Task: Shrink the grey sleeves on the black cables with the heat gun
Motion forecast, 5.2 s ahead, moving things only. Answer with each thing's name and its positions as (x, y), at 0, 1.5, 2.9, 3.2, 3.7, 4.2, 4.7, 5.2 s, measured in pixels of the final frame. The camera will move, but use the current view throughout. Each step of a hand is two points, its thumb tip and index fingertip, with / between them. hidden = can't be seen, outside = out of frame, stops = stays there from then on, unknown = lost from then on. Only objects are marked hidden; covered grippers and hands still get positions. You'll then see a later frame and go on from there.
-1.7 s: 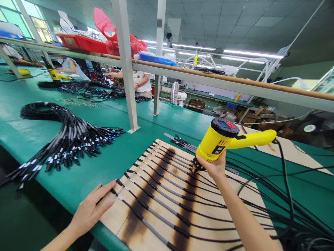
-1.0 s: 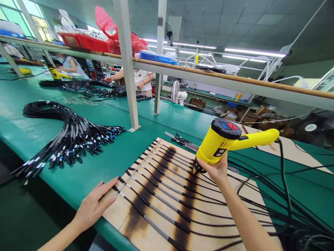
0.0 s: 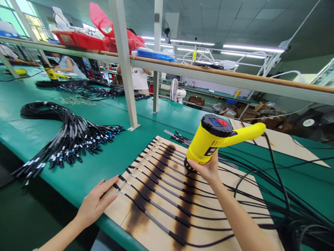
yellow heat gun: (207, 142) (217, 148) (219, 153) (220, 153) (215, 160) (220, 160) (221, 160) (209, 167)
right hand: (190, 160)/(206, 145) (197, 166)/(213, 151) (198, 173)/(214, 156) (198, 173)/(214, 156) (193, 182)/(209, 163) (197, 180)/(214, 161) (198, 180)/(213, 159) (187, 192)/(203, 167)

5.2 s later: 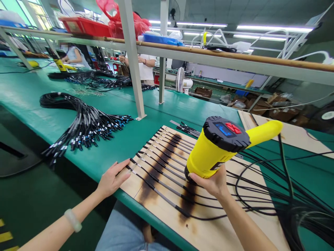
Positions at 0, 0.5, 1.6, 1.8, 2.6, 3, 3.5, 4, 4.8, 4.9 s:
yellow heat gun: (213, 150) (225, 151) (217, 161) (227, 161) (231, 164) (232, 164) (223, 172) (233, 171) stops
right hand: (192, 171)/(208, 150) (200, 170)/(216, 151) (192, 183)/(201, 167) (199, 182)/(212, 166) (200, 185)/(212, 170) (202, 186)/(212, 173) (194, 196)/(203, 182) (201, 195)/(210, 181) (200, 200)/(208, 183) (201, 199)/(209, 182)

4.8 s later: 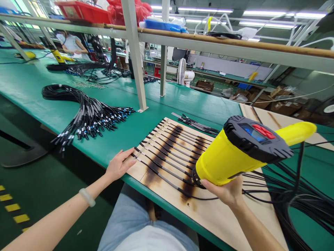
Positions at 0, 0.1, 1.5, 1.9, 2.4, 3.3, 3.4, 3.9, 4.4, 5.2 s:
yellow heat gun: (233, 155) (233, 156) (233, 164) (220, 166) (231, 167) (234, 152) (235, 148) (231, 143) (230, 137) (226, 126)
right hand: (201, 179)/(209, 165) (202, 179)/(209, 164) (198, 193)/(205, 174) (190, 194)/(196, 178) (198, 192)/(204, 171) (201, 174)/(217, 155) (202, 173)/(220, 152) (202, 167)/(219, 146) (204, 158)/(224, 138) (203, 146)/(222, 129)

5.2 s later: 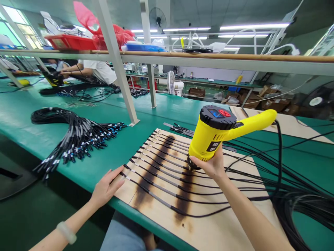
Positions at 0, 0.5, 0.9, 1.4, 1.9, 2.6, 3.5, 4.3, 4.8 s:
yellow heat gun: (210, 135) (210, 126) (210, 120) (210, 114) (204, 108) (138, 140) (113, 137) (113, 140) (113, 140)
left hand: (123, 181)/(125, 168) (123, 180)/(124, 168) (122, 180)/(124, 168) (121, 181)/(122, 168) (118, 178)/(115, 161) (133, 143)/(134, 132) (124, 142)/(115, 136) (130, 178)/(132, 181) (136, 169)/(141, 169)
right hand: (191, 158)/(208, 138) (193, 148)/(208, 131) unknown

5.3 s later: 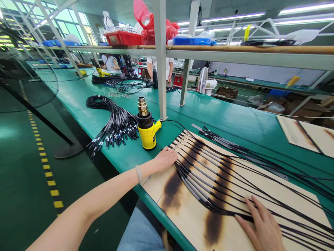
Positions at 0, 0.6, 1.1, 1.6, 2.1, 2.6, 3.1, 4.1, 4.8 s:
bunch of black cables with grey sleeves: (211, 182) (214, 174) (215, 169) (215, 166) (213, 165) (214, 165) (218, 162) (256, 228) (213, 192)
left hand: (172, 159)/(174, 161) (177, 152)/(182, 151) (183, 146)/(188, 144) (189, 140)/(188, 141) (188, 141)/(188, 142) (192, 139)/(197, 137) (200, 131)/(199, 132) (231, 195)/(238, 190) (177, 189)/(172, 187)
right hand: (240, 215)/(245, 198) (239, 196)/(244, 185) (239, 187)/(244, 176) (240, 181)/(244, 172) (235, 157)/(229, 155) (234, 144)/(235, 142) (230, 176)/(241, 162) outside/(309, 235) (252, 208)/(267, 227)

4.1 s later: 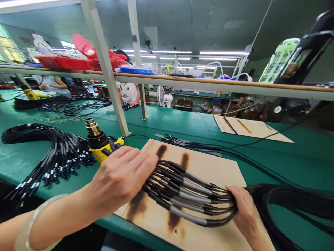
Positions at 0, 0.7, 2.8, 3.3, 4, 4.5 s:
bunch of black cables with grey sleeves: (196, 197) (175, 187) (174, 195) (173, 194) (172, 192) (171, 191)
left hand: (145, 170)/(156, 168) (140, 198)/(136, 200) (140, 202)/(138, 210) (140, 201)/(135, 211) (143, 190)/(131, 216) (142, 197)/(135, 210)
right hand: (231, 197)/(223, 186) (200, 186)/(211, 195) (203, 197)/(209, 202) (202, 196)/(207, 201) (198, 181)/(210, 196) (197, 181)/(203, 185)

